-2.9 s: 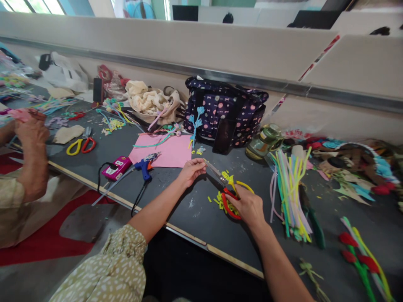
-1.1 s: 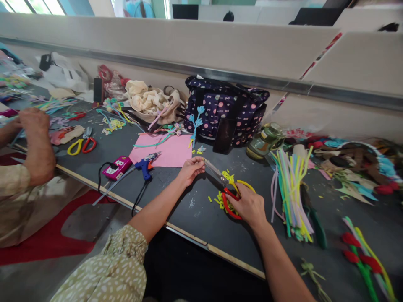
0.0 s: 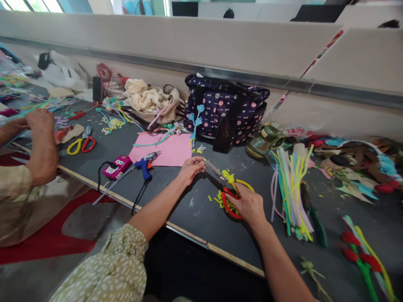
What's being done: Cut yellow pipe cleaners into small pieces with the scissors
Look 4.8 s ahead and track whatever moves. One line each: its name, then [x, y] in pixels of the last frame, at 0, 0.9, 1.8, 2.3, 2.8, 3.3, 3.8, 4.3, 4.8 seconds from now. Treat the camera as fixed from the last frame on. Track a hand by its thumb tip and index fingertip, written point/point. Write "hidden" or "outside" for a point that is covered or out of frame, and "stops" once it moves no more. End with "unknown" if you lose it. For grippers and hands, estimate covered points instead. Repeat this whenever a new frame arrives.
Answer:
red and yellow handled scissors: [227, 183] [232, 181] [235, 178] [240, 178] stops
left hand: [206, 163]/[203, 161] [206, 162]/[204, 159] [202, 164]/[204, 154] [214, 174]/[217, 163] [203, 162]/[201, 150] [207, 161]/[204, 151] [203, 155]/[200, 149] [202, 152]/[200, 147] [202, 151]/[198, 148]
right hand: [227, 193]/[232, 186] [233, 189]/[241, 184] [235, 187]/[245, 185] [239, 184]/[248, 184] stops

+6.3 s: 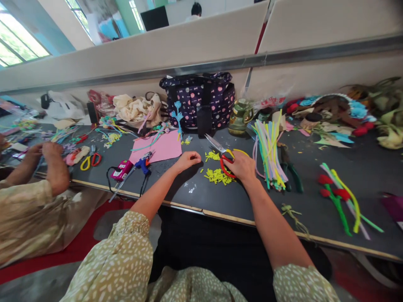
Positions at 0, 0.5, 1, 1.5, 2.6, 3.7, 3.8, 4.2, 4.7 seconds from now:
red and yellow handled scissors: [224, 153] [225, 152] [225, 153] [223, 153] [217, 155] [221, 152] [220, 151] [218, 155] [215, 157]
left hand: [201, 161]/[200, 162] [203, 171]/[202, 171] [205, 153]/[203, 155] [201, 148]/[199, 151] [194, 148]/[195, 146] [189, 147]/[192, 148] [187, 146]/[189, 146] [192, 144]/[191, 143] [192, 144]/[191, 144]
right hand: [224, 158]/[232, 159] [224, 158]/[232, 158] [224, 158]/[232, 159] [223, 159]/[230, 160] [218, 163]/[224, 157] [221, 161]/[227, 156] [221, 161]/[227, 156] [219, 162]/[225, 157] [216, 165]/[222, 158]

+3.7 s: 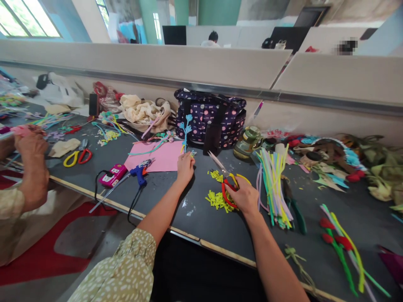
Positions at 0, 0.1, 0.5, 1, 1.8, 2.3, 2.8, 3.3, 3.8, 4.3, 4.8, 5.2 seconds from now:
red and yellow handled scissors: [227, 174] [226, 174] [224, 177] [220, 179] [219, 180] [220, 180] [219, 181] [219, 181] [219, 181] [222, 178] [221, 179] [219, 180]
right hand: [226, 184]/[233, 180] [226, 184]/[232, 180] [223, 186]/[230, 180] [221, 188]/[227, 181] [220, 189]/[226, 181] [220, 189]/[226, 182] [220, 189]/[225, 183] [220, 189]/[227, 190] [220, 189]/[227, 191] [221, 188]/[229, 184] [222, 188]/[227, 181] [220, 189]/[225, 183]

